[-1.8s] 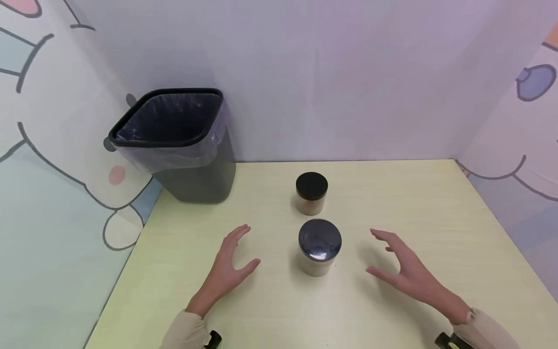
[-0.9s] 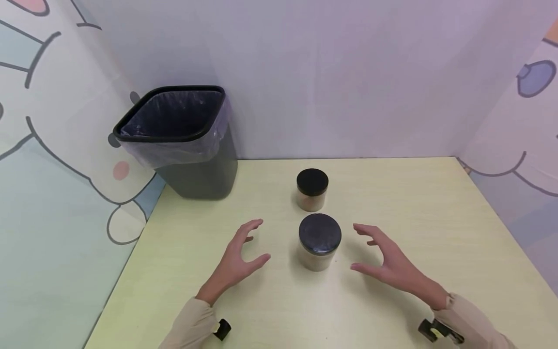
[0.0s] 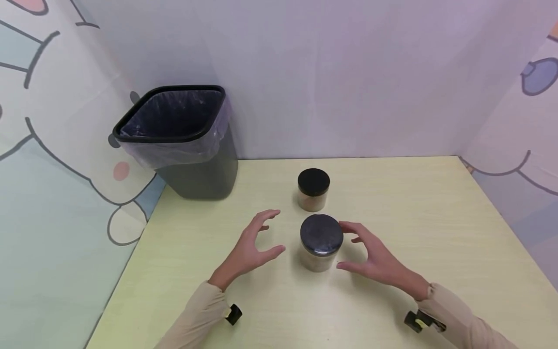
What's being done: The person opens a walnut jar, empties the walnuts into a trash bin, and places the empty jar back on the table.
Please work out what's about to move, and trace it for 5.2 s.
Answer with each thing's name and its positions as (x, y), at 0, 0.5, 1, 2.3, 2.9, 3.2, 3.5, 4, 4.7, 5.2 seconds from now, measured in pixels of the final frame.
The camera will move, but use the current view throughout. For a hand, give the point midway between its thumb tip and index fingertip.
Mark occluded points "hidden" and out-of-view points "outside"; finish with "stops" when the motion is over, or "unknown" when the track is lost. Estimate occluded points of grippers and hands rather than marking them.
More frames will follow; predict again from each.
clear plastic jar of walnuts: (319, 256) (319, 256) (318, 256) (340, 249) (336, 253) (333, 253) (334, 254) (337, 261) stops
black round jar lid: (322, 235) (322, 235) (321, 235) (318, 240) (310, 247) (306, 245) (306, 247) (308, 253) (309, 250) (308, 247)
left hand: (282, 232) (287, 231) (292, 230) (316, 244) (323, 253) (318, 253) (318, 255) (323, 263) (325, 256) (323, 247)
right hand: (340, 246) (331, 248) (322, 249) (335, 252) (331, 254) (328, 256) (329, 260) (331, 264) (332, 266) (328, 266)

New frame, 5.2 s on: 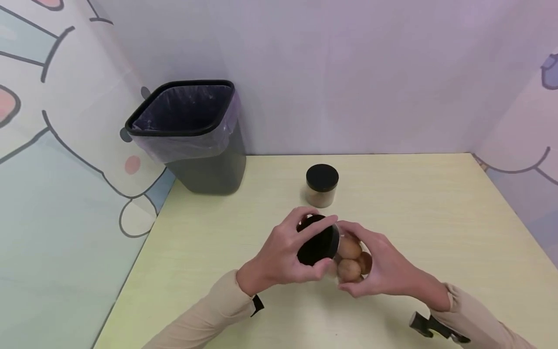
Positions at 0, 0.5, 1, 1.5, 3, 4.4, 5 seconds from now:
clear plastic jar of walnuts: (345, 256) (342, 257) (341, 255) (339, 241) (341, 246) stops
black round jar lid: (317, 241) (315, 241) (316, 239) (315, 226) (315, 237) stops
left hand: (333, 242) (334, 242) (332, 235) (328, 224) (323, 240) (324, 244) (317, 254)
right hand: (337, 261) (334, 261) (330, 256) (333, 243) (338, 249) stops

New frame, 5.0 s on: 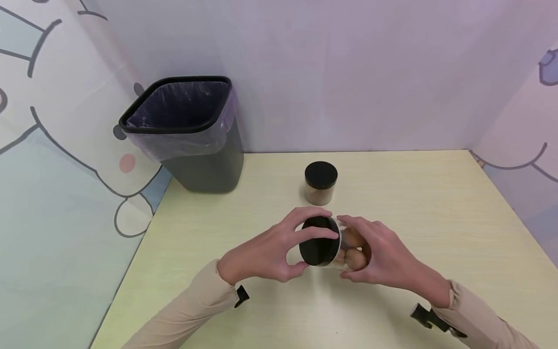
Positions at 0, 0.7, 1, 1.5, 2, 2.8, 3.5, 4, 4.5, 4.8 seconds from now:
left hand: (319, 253) (327, 245) (326, 243) (321, 255) (326, 248) (327, 250) (325, 245) (326, 244) (328, 249) (325, 253)

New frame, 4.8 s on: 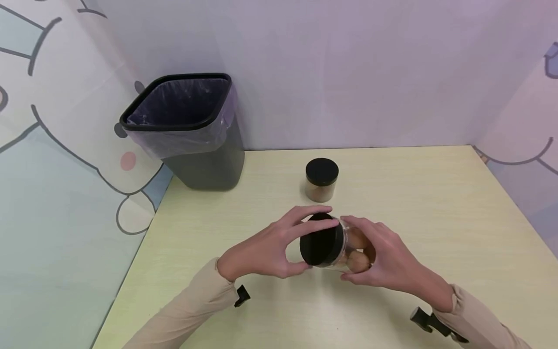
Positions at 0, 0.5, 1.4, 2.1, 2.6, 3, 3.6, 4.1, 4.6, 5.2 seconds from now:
clear plastic jar of walnuts: (349, 247) (349, 246) (353, 243) (351, 237) (353, 235) (353, 233) (353, 231) (354, 229) (355, 227) (357, 224)
black round jar lid: (321, 239) (319, 237) (302, 233) (287, 229) (283, 227) (276, 228) stops
left hand: (325, 250) (326, 242) (309, 236) (295, 230) (290, 227) (286, 228) (281, 227) stops
right hand: (344, 251) (346, 251) (352, 249) (353, 245) (356, 243) (356, 241) (357, 241) (358, 239) (359, 236) (361, 233)

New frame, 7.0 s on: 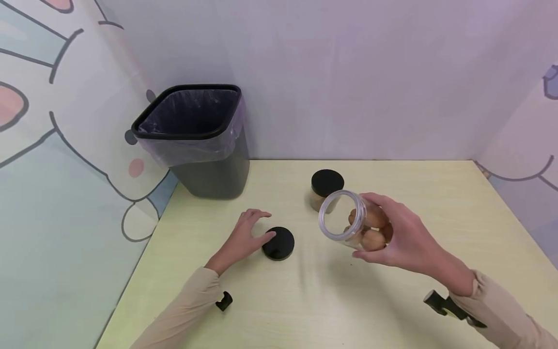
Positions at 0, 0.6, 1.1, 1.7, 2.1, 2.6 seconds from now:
clear plastic jar of walnuts: (356, 222) (350, 207) (340, 193) (338, 183) (338, 174) (326, 157)
left hand: (273, 227) (242, 205) (204, 186) (178, 175) (158, 164) (129, 155)
right hand: (362, 229) (358, 214) (346, 199) (344, 188) (344, 177) (334, 161)

